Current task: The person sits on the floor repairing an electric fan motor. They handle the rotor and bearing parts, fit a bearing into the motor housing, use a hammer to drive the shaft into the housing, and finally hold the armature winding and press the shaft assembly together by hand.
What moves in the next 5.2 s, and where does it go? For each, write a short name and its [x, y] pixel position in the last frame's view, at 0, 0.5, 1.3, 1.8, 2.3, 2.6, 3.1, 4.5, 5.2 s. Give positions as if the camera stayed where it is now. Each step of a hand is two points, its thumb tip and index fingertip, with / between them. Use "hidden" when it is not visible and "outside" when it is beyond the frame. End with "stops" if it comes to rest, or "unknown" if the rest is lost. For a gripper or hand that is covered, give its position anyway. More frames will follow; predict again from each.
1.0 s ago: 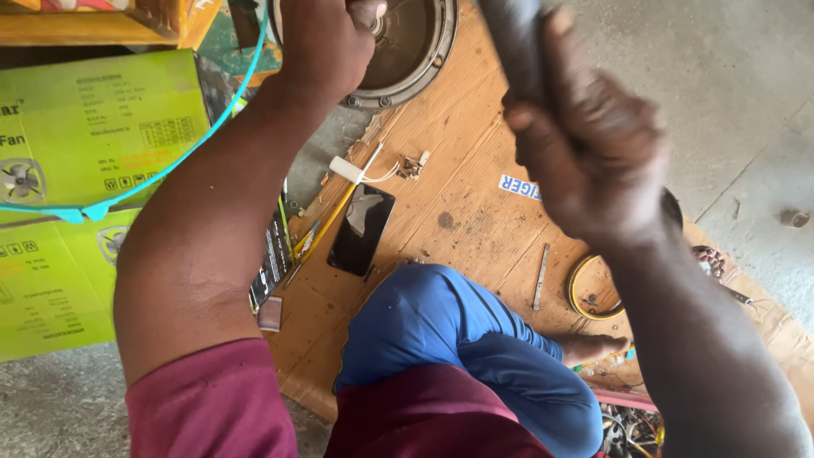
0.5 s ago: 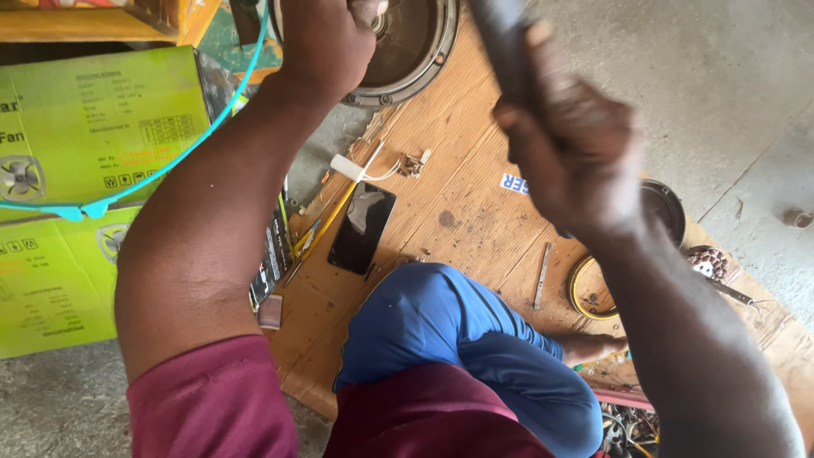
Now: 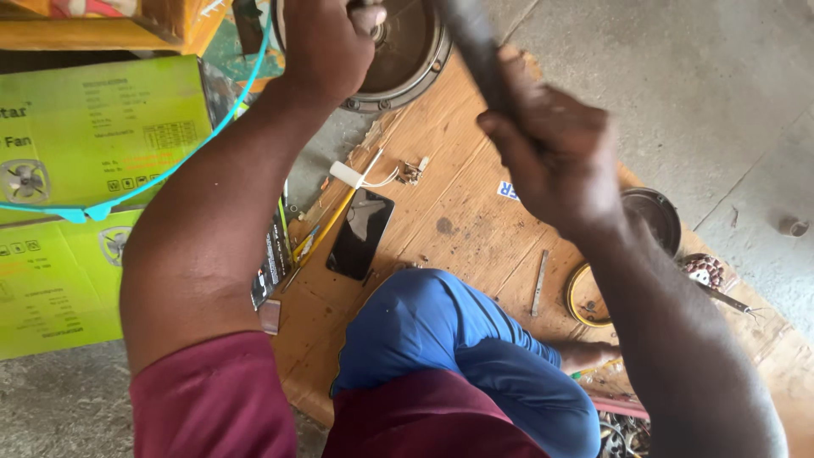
hammer with dark handle: [481, 51] [542, 285] [479, 307] stops
silver motor housing cover: [392, 41] [392, 41] [392, 41] [433, 106] [456, 143] [466, 157] [473, 164] [511, 193] [511, 193]
copper armature winding with shaft: [702, 272] [702, 272] [702, 272] [702, 272] [699, 288] [695, 282] [714, 307] [499, 297] [497, 294]
short metal punch rod: hidden outside [655, 421] hidden hidden hidden hidden outside outside
right hand: [483, 107]/[506, 25] [527, 308]/[535, 278] [607, 432]/[610, 424] [638, 368]/[640, 365] [703, 285]/[715, 301] [706, 275]/[707, 280] [717, 310]/[719, 307] [592, 340]/[594, 326] [579, 316]/[573, 301]

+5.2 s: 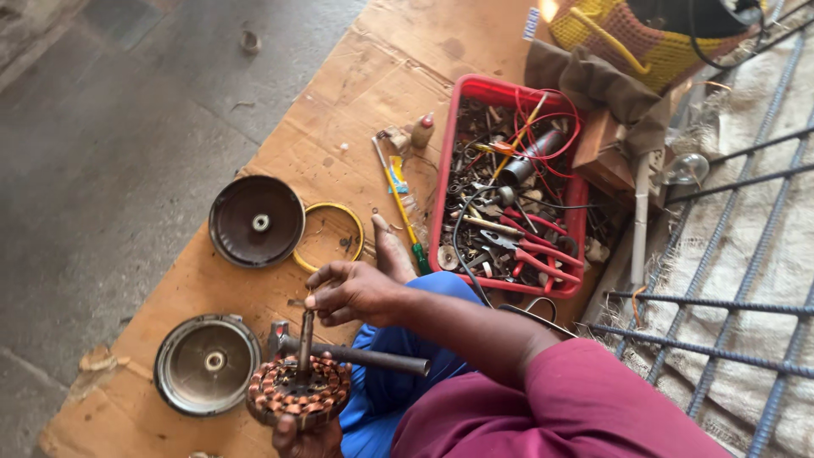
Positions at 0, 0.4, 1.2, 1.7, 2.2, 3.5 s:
copper armature winding with shaft: [299, 387] [300, 395] [297, 406] [302, 410] [298, 422] [258, 333]
left hand: [284, 423]/[266, 369] [316, 411]/[253, 381] [295, 430]/[263, 381] [312, 429]/[259, 388] [297, 457]/[258, 388] [211, 366]/[231, 337]
right hand: [313, 298]/[311, 288] [307, 309]/[320, 316] [315, 330]/[316, 325] [327, 330]/[323, 323] [338, 343]/[353, 349] [308, 379]/[313, 286]

